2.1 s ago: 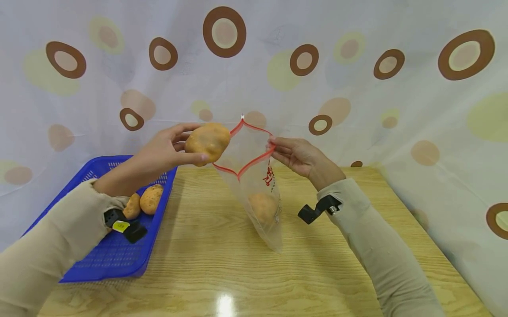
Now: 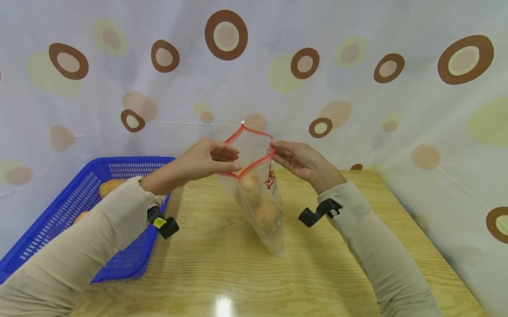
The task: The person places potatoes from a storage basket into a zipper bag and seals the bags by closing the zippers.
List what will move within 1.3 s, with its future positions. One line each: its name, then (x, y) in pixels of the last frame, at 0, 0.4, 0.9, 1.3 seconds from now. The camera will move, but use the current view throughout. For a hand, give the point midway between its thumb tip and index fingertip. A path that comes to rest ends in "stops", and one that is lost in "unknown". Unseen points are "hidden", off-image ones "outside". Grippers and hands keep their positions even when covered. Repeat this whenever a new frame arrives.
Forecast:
left hand: (245, 160) (233, 155) (207, 149) unknown

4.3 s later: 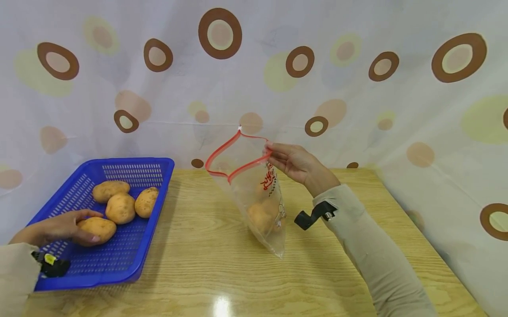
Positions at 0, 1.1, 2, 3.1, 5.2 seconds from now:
large oval potato: (94, 231) (88, 221) (119, 186) (193, 159) (252, 195)
left hand: (113, 223) (108, 213) (133, 180) (198, 152) (229, 155)

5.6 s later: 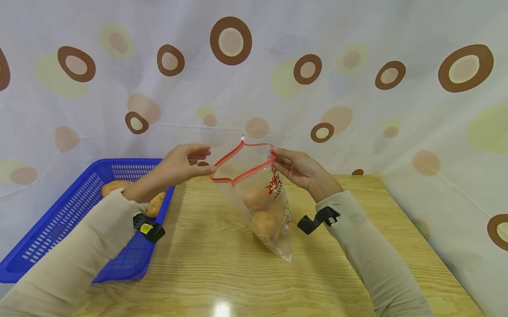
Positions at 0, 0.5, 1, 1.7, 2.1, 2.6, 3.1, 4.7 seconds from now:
round potato: (130, 208) (130, 208) (130, 208) (130, 208) (130, 208) (130, 207) (129, 207) (137, 180)
left hand: (220, 158) (197, 161) (170, 170) (137, 184) (134, 194) (137, 199) (138, 199) (148, 173)

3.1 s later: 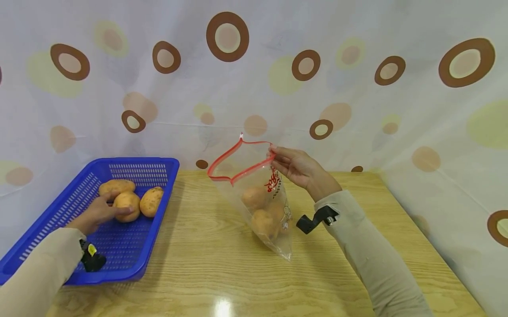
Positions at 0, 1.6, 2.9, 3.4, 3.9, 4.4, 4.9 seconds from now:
round potato: (126, 207) (133, 180) (207, 154) (226, 154) (236, 158) (239, 166) (241, 170)
left hand: (135, 199) (145, 172) (212, 149) (230, 150) (237, 155) (239, 157) (241, 163)

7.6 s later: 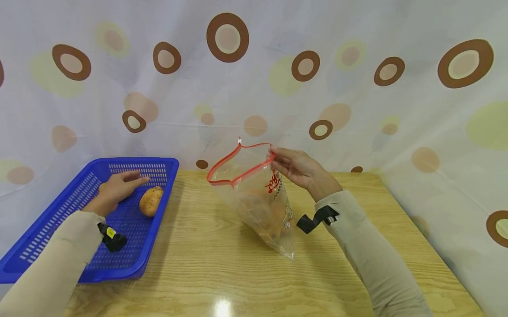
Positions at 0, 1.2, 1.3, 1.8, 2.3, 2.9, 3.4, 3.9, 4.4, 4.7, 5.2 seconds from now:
small speckled potato: (151, 201) (151, 201) (151, 201) (148, 197) (143, 181) (156, 163) (183, 156) (206, 153) (222, 153) (229, 156) (234, 165)
left hand: (154, 174) (163, 195) (163, 195) (160, 190) (154, 175) (166, 156) (191, 151) (211, 151) (225, 150) (229, 153) (236, 160)

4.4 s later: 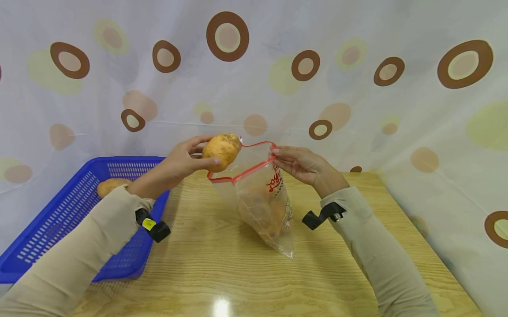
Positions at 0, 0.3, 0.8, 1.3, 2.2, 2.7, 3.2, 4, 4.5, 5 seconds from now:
clear zipper bag with red seal: (257, 194) (257, 194) (258, 194) (258, 195) (257, 194) (257, 195) (258, 190) (257, 181) (266, 189) (263, 192)
small speckled potato: (221, 152) (229, 155) (234, 164) (242, 175) (230, 181) (230, 181) (234, 175) hidden hidden hidden
left hand: (225, 150) (228, 153) (236, 159) (241, 162) (217, 173) (220, 177) (222, 170) (232, 149) (233, 168) (227, 176)
right hand: (279, 150) (280, 150) (281, 150) (281, 150) (280, 150) (280, 150) (285, 148) (297, 142) (296, 143) (286, 147)

